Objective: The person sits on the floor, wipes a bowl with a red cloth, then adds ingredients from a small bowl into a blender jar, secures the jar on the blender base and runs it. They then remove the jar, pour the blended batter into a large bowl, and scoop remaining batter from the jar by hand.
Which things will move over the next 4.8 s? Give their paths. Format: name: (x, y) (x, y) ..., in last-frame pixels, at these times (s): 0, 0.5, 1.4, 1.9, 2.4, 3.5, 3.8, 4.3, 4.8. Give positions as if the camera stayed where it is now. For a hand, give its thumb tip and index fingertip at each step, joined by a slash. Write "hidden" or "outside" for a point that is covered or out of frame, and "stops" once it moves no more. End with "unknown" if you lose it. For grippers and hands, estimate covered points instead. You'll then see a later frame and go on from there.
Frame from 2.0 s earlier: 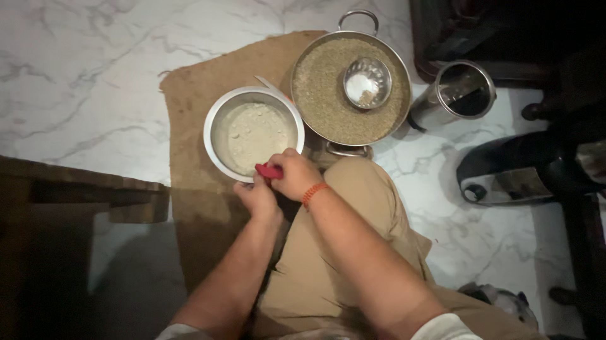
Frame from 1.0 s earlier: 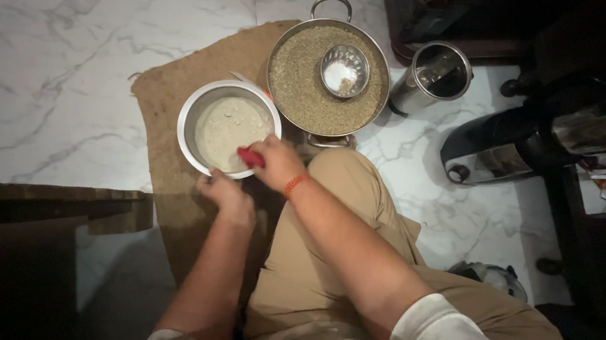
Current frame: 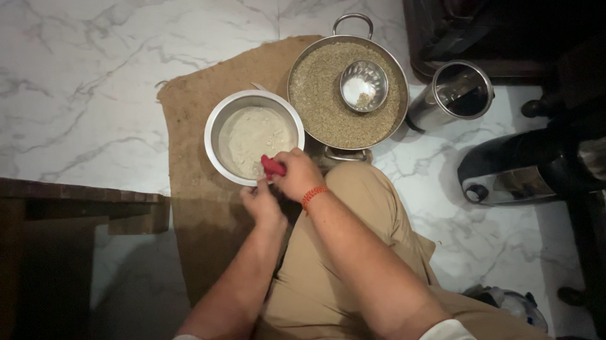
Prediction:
red cloth: (273, 166) (292, 147) (289, 147) (278, 161) (267, 173) (292, 149) (291, 155) (293, 150) (292, 150)
steel pot of flour: (254, 138) (253, 149) (246, 146) (242, 149) (240, 150) (247, 155) (251, 149) (252, 151) (254, 156)
left hand: (261, 177)/(257, 178) (232, 177)/(213, 171) (254, 181)/(237, 181) (257, 184)/(238, 185) (251, 186)/(237, 187) (246, 192)/(233, 177) (232, 179)/(215, 173) (249, 184)/(224, 177) (234, 185)/(223, 170)
right hand: (274, 179)/(275, 163) (293, 156)/(295, 142) (287, 155)/(293, 142) (279, 172)/(280, 159) (270, 186)/(269, 168) (290, 159)/(296, 146) (288, 167)/(294, 153) (292, 162)/(294, 151) (289, 159)/(296, 149)

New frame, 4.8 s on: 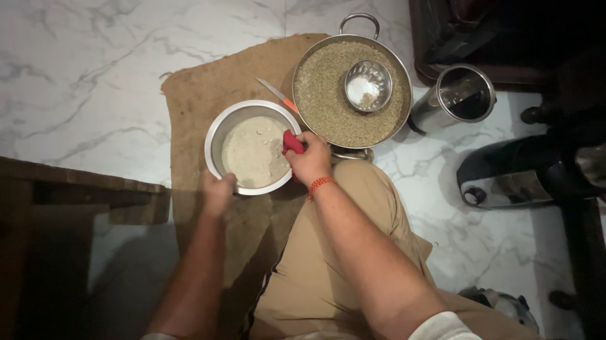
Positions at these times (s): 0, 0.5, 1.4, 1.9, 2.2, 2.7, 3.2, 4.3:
left hand: (233, 176)/(222, 160) (261, 182)/(234, 182) (259, 185)/(230, 185) (252, 182)/(223, 176) (241, 182)/(211, 165) (257, 189)/(229, 181) (253, 186)/(214, 182) (257, 184)/(225, 175)
right hand: (289, 152)/(296, 141) (283, 160)/(293, 153) (291, 151)/(297, 140) (283, 165)/(291, 154) (297, 145)/(300, 136) (297, 145)/(301, 135) (290, 153)/(292, 141) (297, 145)/(296, 136)

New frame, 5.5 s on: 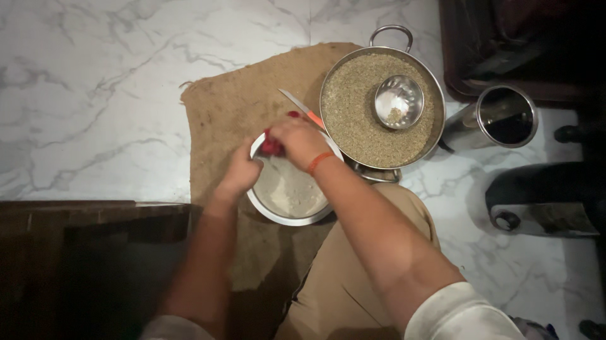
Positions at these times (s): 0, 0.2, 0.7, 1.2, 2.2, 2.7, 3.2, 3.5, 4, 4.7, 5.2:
red cloth: (273, 145) (290, 135) (319, 148) (294, 179) (280, 195) (300, 175) (392, 189) (476, 232) (528, 282) (498, 301) (498, 301)
steel pot of flour: (294, 176) (294, 173) (281, 165) (280, 159) (287, 165) (295, 176) stops
left hand: (259, 162)/(262, 139) (256, 164)/(259, 142) (252, 187)/(237, 173) (253, 185)/(236, 176) (272, 207)/(273, 202) (295, 213)/(301, 203) (406, 230)/(403, 213) (494, 275)/(497, 253) (559, 338)/(567, 309) outside outside
right hand: (280, 146)/(275, 142) (299, 140)/(294, 132) (321, 163)/(326, 148) (290, 201)/(293, 189) (285, 225)/(282, 208) (311, 216)/(317, 195) (421, 247)/(434, 229) (512, 299)/(538, 285) (561, 337)/(590, 330) outside outside

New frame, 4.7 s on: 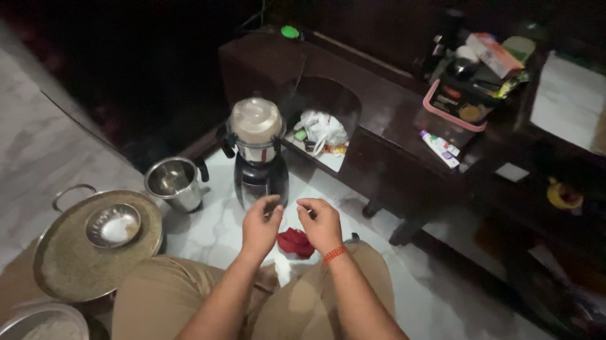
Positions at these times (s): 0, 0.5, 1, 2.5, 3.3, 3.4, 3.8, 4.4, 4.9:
small clear blender lid cap: (255, 112) (255, 112) (255, 112) (250, 122) (278, 129) stops
left hand: (280, 208)/(277, 199) (264, 181)/(256, 166) (241, 158)/(230, 135) (256, 152)/(229, 115) (261, 145)/(229, 105) stops
right hand: (299, 208)/(299, 201) (272, 175)/(273, 160) (254, 148)/(255, 138) (251, 117)/(253, 117) (279, 121)/(275, 119) stops

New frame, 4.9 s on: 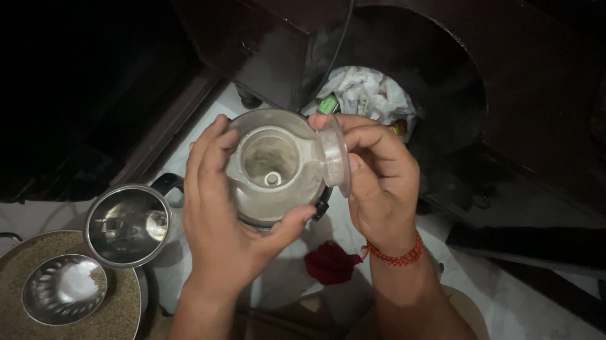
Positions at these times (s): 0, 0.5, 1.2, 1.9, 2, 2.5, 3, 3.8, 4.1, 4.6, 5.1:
red cloth: (331, 263) (331, 263) (331, 263) (331, 263) (331, 263) (331, 263) (331, 263) (308, 264) (296, 267) (208, 305) outside
small clear blender lid cap: (333, 156) (337, 156) (300, 135) (270, 139) (268, 142) (265, 145) (254, 124) stops
left hand: (315, 208)/(229, 134) (316, 208)/(228, 132) (303, 222)/(216, 151) (310, 242)/(226, 161) (309, 240)/(226, 161) (304, 230)/(226, 158) (291, 225)/(203, 169) (306, 304)/(300, 274) (299, 306)/(297, 278) outside outside
right hand: (349, 154)/(336, 153) (351, 154)/(338, 152) (325, 155)/(319, 149) (287, 189)/(293, 169) (281, 191)/(285, 169) (273, 202)/(292, 182) (281, 233)/(289, 182) (306, 286)/(312, 253) (298, 289)/(298, 268) outside/(188, 319) outside

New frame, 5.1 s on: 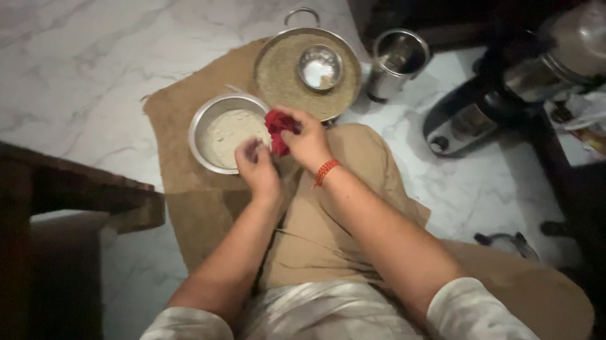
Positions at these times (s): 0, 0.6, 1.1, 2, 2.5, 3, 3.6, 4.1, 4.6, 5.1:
red cloth: (279, 127) (273, 147) (267, 158) (230, 97) (233, 157) (264, 146) (367, 96) (417, 127) stops
steel pot of flour: (232, 133) (242, 140) (246, 136) (252, 130) (252, 130) (244, 134) (244, 122) stops
small fluted steel bowl: (320, 67) (320, 67) (320, 67) (320, 67) (320, 67) (320, 67) (320, 67) (316, 65) (321, 64) (326, 37)
left hand: (263, 144)/(254, 138) (247, 172)/(234, 174) (223, 164)/(213, 163) (218, 148)/(210, 138) (213, 154)/(211, 138) (208, 151)/(203, 144) (289, 105)/(284, 90) (311, 81)/(299, 83) (305, 77)/(297, 75) (301, 58)/(302, 50)
right hand: (285, 133)/(277, 107) (279, 151)/(270, 140) (275, 153)/(264, 151) (239, 100)/(234, 90) (232, 156)/(222, 150) (275, 146)/(264, 142) (371, 99)/(372, 90) (381, 115)/(383, 109) (354, 74)/(358, 60) (355, 49)/(356, 11)

